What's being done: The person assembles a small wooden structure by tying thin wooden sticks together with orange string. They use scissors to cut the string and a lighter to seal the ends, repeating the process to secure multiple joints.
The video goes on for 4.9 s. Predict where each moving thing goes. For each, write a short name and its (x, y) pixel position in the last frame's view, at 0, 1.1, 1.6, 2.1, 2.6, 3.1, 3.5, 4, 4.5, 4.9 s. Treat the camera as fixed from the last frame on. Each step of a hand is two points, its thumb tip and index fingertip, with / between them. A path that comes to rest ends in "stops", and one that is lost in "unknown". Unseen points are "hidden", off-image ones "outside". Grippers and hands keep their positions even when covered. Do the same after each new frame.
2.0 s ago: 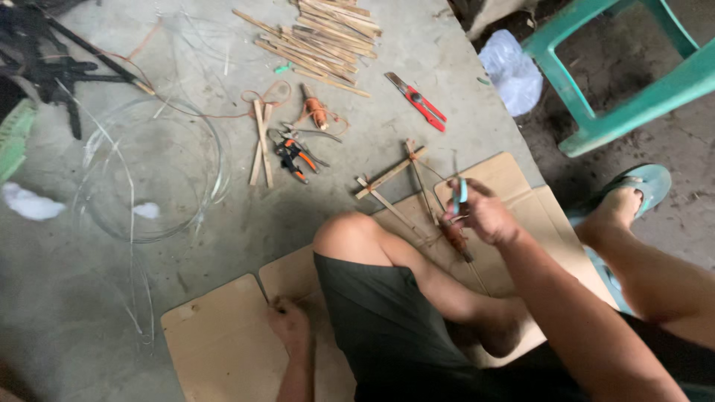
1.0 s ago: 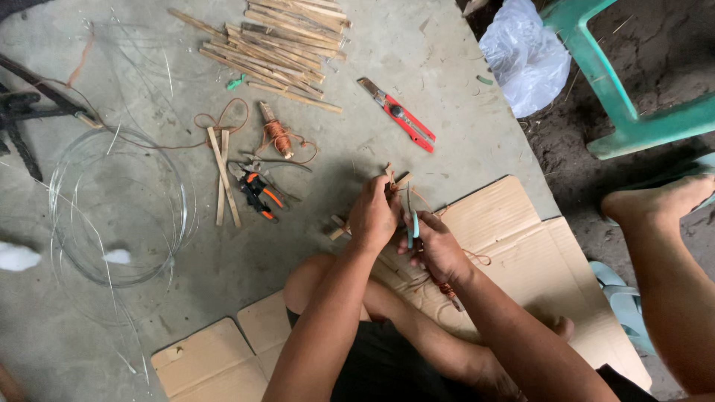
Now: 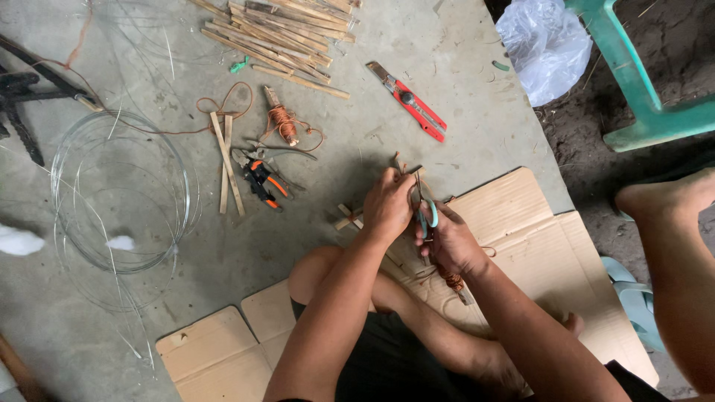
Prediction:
scissors with light blue handles: (426, 209) (468, 210) (519, 213) stops
wooden stick frame tied with orange string: (387, 195) (389, 205) (389, 205) (380, 195) (423, 186) (475, 241) (465, 292) (451, 280) (454, 286) (455, 294)
blue lighter: hidden hidden (445, 246) (441, 260) (488, 259) (550, 264) (535, 271) (524, 237) (532, 248) (511, 238)
left hand: (407, 194)/(414, 181) (391, 179)/(389, 166) (441, 225)/(438, 212) (413, 186)/(398, 190) (427, 179)/(427, 163) (427, 237)/(423, 226) (470, 257)/(483, 239) (463, 235)/(468, 219) (477, 231)/(476, 226) (487, 242)/(485, 236)
right hand: (425, 203)/(417, 210) (470, 212)/(471, 194) (463, 253)/(464, 228) (433, 271)/(453, 249) (466, 260)/(464, 254) (528, 274)/(526, 278) (515, 288)/(513, 284) (508, 243)/(498, 230) (550, 231)/(519, 230) (534, 221)/(499, 241)

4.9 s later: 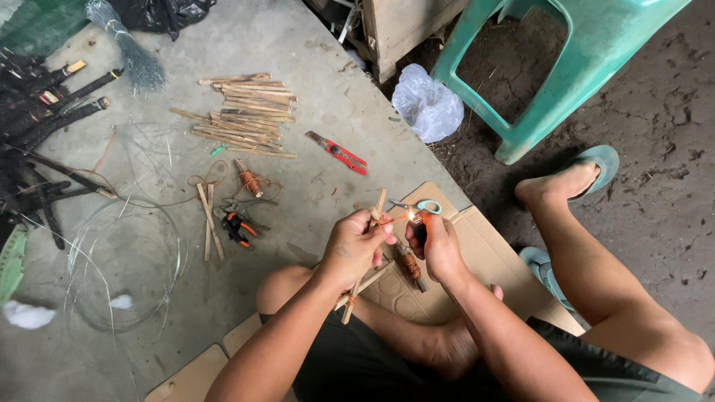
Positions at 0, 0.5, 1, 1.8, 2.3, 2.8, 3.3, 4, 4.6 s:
wooden stick frame tied with orange string: (368, 257) (368, 257) (368, 255) (368, 254) (366, 254) (371, 258) (371, 258) (371, 259) (384, 259)
blue lighter: (419, 229) (415, 229) (415, 228) (412, 229) (412, 229) (409, 228) (408, 230) (422, 228) (448, 244)
right hand: (429, 212)/(412, 234) (423, 210)/(409, 232) (424, 209)/(409, 231) (421, 210)/(407, 230) (420, 210)/(406, 226) (419, 209)/(404, 228) (418, 210)/(404, 230) (432, 209)/(414, 230) (427, 253)/(428, 242)

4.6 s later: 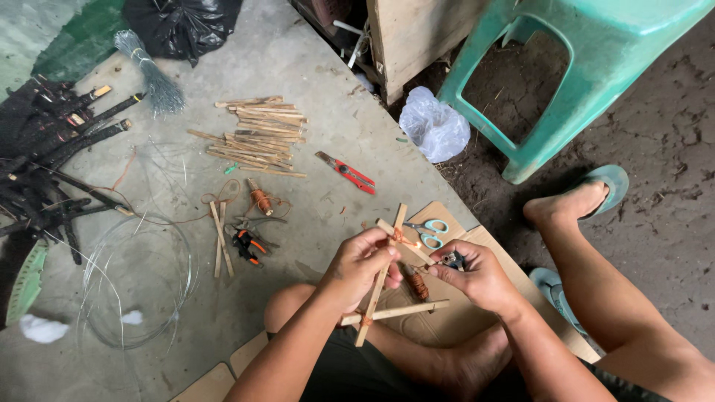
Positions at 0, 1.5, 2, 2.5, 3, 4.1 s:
wooden stick frame tied with orange string: (390, 277) (397, 305) (398, 307) (422, 196) (385, 205) (362, 213)
blue lighter: (452, 262) (464, 280) (467, 286) (470, 236) (425, 252) (438, 251)
left hand: (396, 248)/(403, 244) (400, 252)/(407, 250) (403, 259)/(410, 256) (329, 235)/(331, 235) (384, 203)/(388, 191) (390, 218)/(385, 230)
right hand: (432, 272)/(433, 260) (452, 300)/(451, 287) (453, 306)/(451, 293) (451, 237)/(451, 229) (406, 252)/(408, 243) (449, 236)/(432, 255)

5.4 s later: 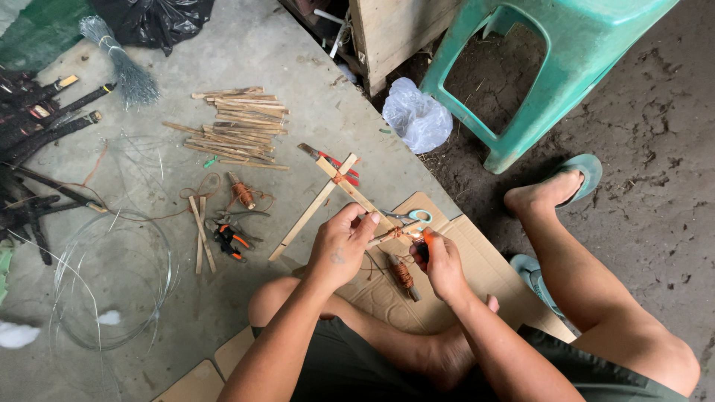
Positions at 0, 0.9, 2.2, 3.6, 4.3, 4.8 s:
wooden stick frame tied with orange string: (346, 208) (353, 223) (393, 216) (397, 226) (402, 234) (384, 225)
blue lighter: (423, 248) (444, 262) (432, 210) (429, 213) (435, 230) (442, 292)
left hand: (377, 215)/(373, 223) (387, 241)/(392, 246) (396, 247)/(390, 253) (403, 251)/(396, 258) (404, 278)/(403, 282) (389, 276)/(401, 274)
right hand: (431, 229)/(416, 247) (470, 246)/(438, 250) (445, 192)/(425, 211) (440, 190)/(421, 213) (452, 204)/(423, 226) (442, 299)/(426, 293)

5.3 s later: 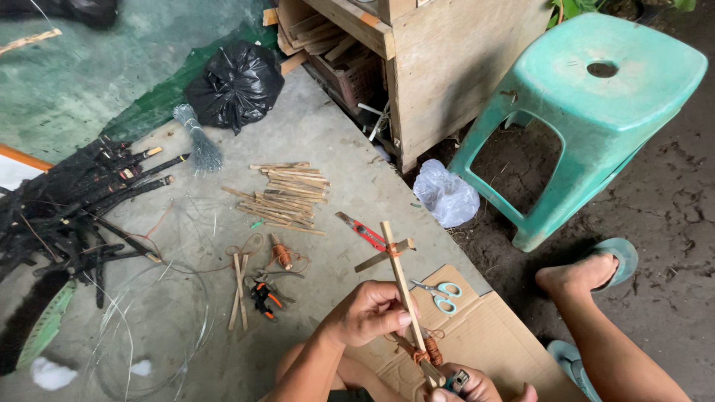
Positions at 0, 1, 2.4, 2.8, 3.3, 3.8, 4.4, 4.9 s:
wooden stick frame tied with orange string: (402, 290) (390, 336) stops
blue lighter: (462, 347) (468, 284) (465, 292) (450, 310) (445, 305) (444, 306) (443, 307) (455, 306)
left hand: (406, 315)/(413, 316) (402, 321)/(399, 327) stops

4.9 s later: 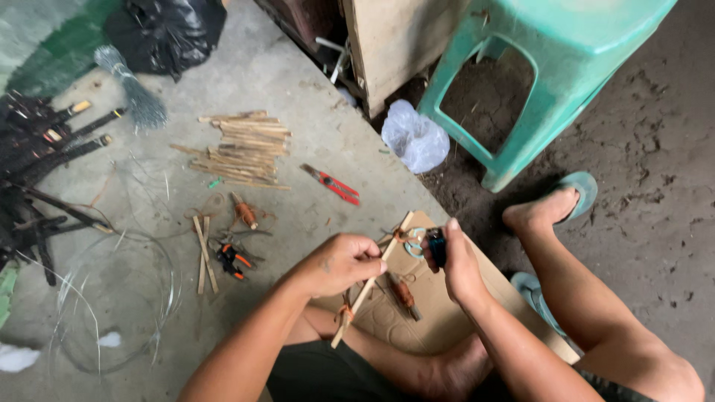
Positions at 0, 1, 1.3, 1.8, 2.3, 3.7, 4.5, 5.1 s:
wooden stick frame tied with orange string: (370, 280) (361, 227) (381, 228) (368, 212) (358, 246) (367, 257) stops
blue lighter: (437, 247) (454, 296) (451, 271) (450, 173) (453, 314) hidden hidden (412, 298)
left hand: (383, 266)/(378, 270) (368, 220)/(367, 224) (376, 217)/(378, 221) (348, 251)/(354, 238) (349, 272)/(354, 266) (358, 282)/(364, 284) (384, 292)/(370, 291) (379, 298)/(371, 296)
right hand: (454, 224)/(428, 246) (435, 298)/(433, 282) (423, 267)/(426, 267) (434, 188)/(435, 187) (449, 310)/(454, 306) (394, 291)/(384, 297) (383, 303)/(378, 305) (379, 313)/(376, 308)

